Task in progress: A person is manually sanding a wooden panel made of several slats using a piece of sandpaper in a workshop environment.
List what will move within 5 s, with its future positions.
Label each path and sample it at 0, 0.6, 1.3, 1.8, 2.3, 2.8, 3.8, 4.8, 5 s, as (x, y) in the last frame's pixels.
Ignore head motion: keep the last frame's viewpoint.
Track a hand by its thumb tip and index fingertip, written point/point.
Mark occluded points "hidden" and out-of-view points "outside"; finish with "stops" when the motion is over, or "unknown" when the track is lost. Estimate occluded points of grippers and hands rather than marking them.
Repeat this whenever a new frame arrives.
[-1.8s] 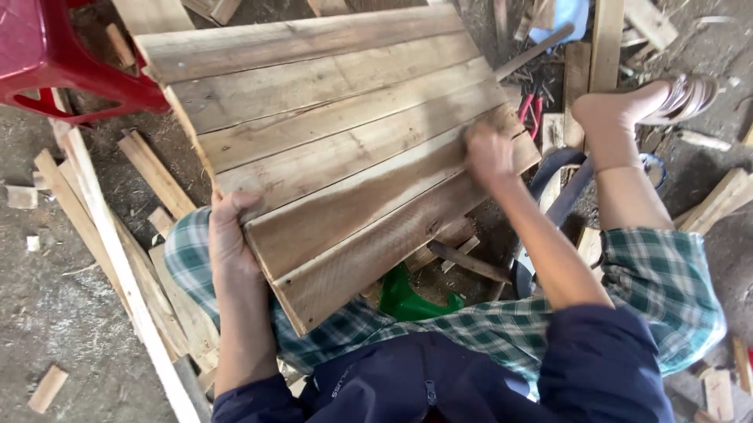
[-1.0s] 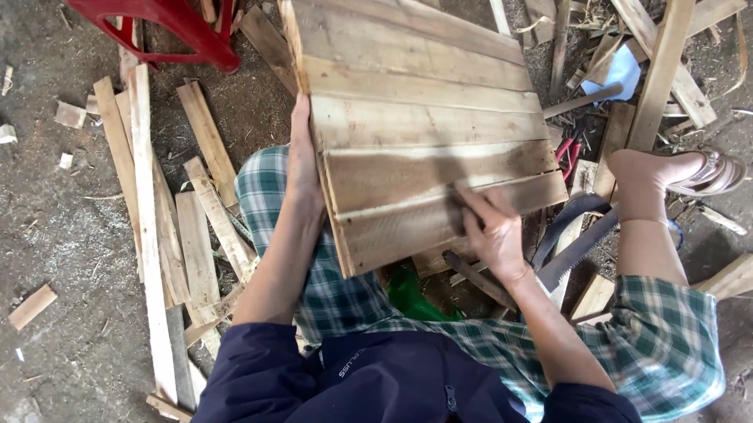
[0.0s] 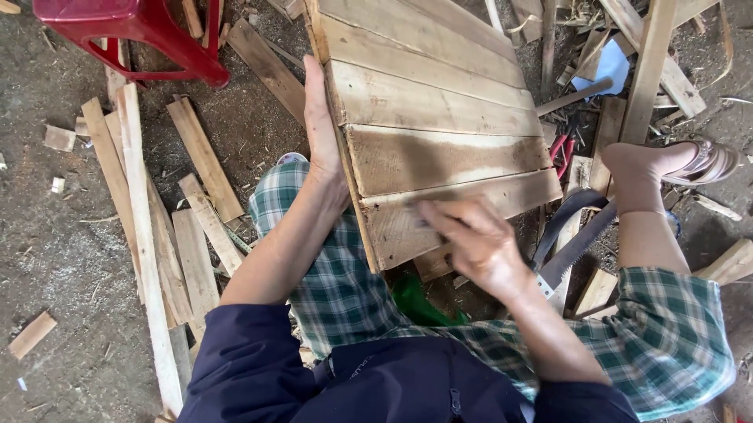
slatted wooden panel: (435, 108) (436, 107) (442, 110) (442, 112) (445, 109) (435, 96) (464, 87) (447, 98) (444, 100)
small piece of sandpaper: (419, 214) (451, 196) (383, 214) (421, 242) (500, 209) (546, 193) (567, 183) (537, 176) (528, 164)
left hand: (311, 66)/(344, 51) (308, 72)/(336, 60) (313, 71)/(343, 52) (310, 72)/(324, 52) (309, 75)/(319, 47) (298, 62)/(294, 44) (348, 50)/(336, 25) (316, 64)/(325, 52) (313, 67)/(322, 55)
right hand: (442, 226)/(422, 203) (457, 230)/(451, 193) (412, 224)/(392, 206) (428, 243)/(426, 238) (507, 227)/(498, 203) (548, 215)/(542, 198) (558, 198)/(567, 187) (541, 186)/(534, 174) (530, 173)/(526, 163)

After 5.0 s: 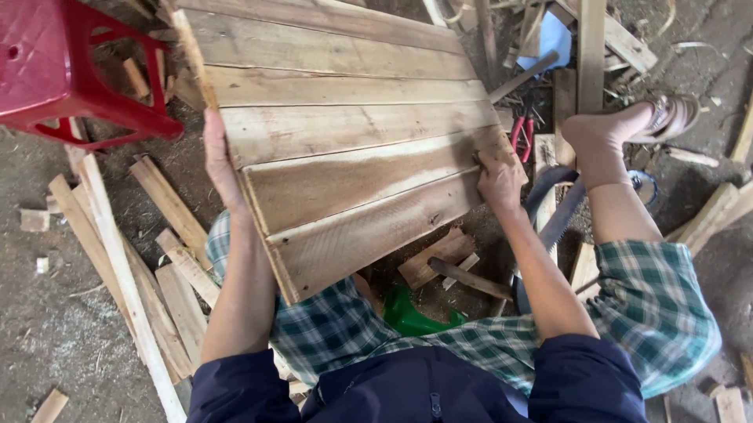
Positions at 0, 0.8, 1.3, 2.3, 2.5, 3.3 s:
slatted wooden panel: (359, 121) (357, 123) (352, 118) (339, 108) (335, 107) (352, 124)
small piece of sandpaper: (478, 157) (407, 152) (365, 127) (316, 51) (312, 44) (412, 57)
left hand: (209, 120)/(222, 103) (203, 118)/(223, 96) (204, 118)/(224, 97) (206, 114)/(237, 103) (206, 111)/(238, 104) (215, 134)/(232, 121)
right hand: (481, 166)/(476, 156) (419, 156)/(404, 151) (377, 142)/(362, 131) (324, 62)/(313, 52) (325, 57)/(306, 43) (416, 72)/(398, 52)

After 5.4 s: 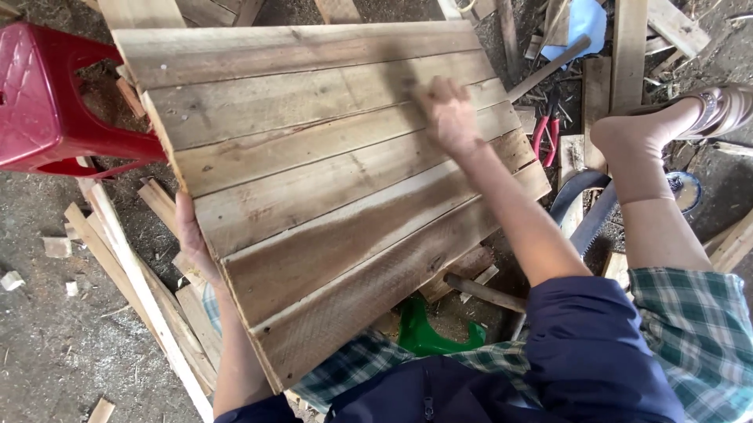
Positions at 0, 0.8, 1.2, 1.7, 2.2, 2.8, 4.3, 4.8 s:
small piece of sandpaper: (418, 94) (477, 67) (431, 59) (465, 102) (423, 117) (483, 103) (475, 139) (520, 123)
left hand: (186, 203)/(205, 176) (198, 201)/(222, 185) (209, 216)/(217, 191) (193, 209)/(209, 182) (190, 207)/(202, 174) (182, 211)/(195, 178) (210, 219)/(189, 192) (214, 202)/(195, 179)
right hand: (424, 100)/(412, 86) (480, 85)/(482, 79) (452, 90)/(441, 68) (462, 130)/(461, 114) (430, 131)/(422, 122) (484, 136)/(482, 104) (488, 158)/(484, 143) (522, 144)/(521, 133)

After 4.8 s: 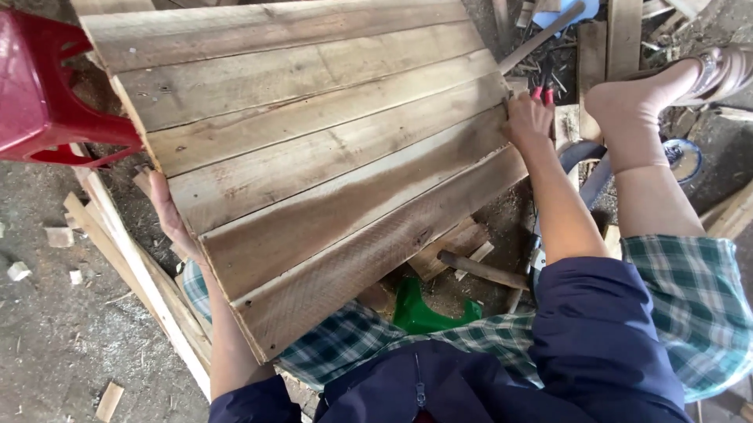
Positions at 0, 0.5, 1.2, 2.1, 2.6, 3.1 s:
slatted wooden panel: (318, 139) (321, 133) (321, 157) (335, 147) (330, 158) (341, 152)
small piece of sandpaper: (508, 101) (503, 108) (383, 173) (357, 186) (374, 182) (521, 155)
left hand: (198, 186)/(178, 162) (189, 191)/(167, 169) (184, 191)/(173, 161) (153, 169)/(168, 142) (157, 163)/(187, 147) (175, 163)/(186, 143)
right hand: (512, 122)/(511, 112) (508, 122)/(505, 115) (393, 192)/(380, 169) (373, 205)/(349, 195) (393, 196)/(367, 182) (518, 164)/(520, 158)

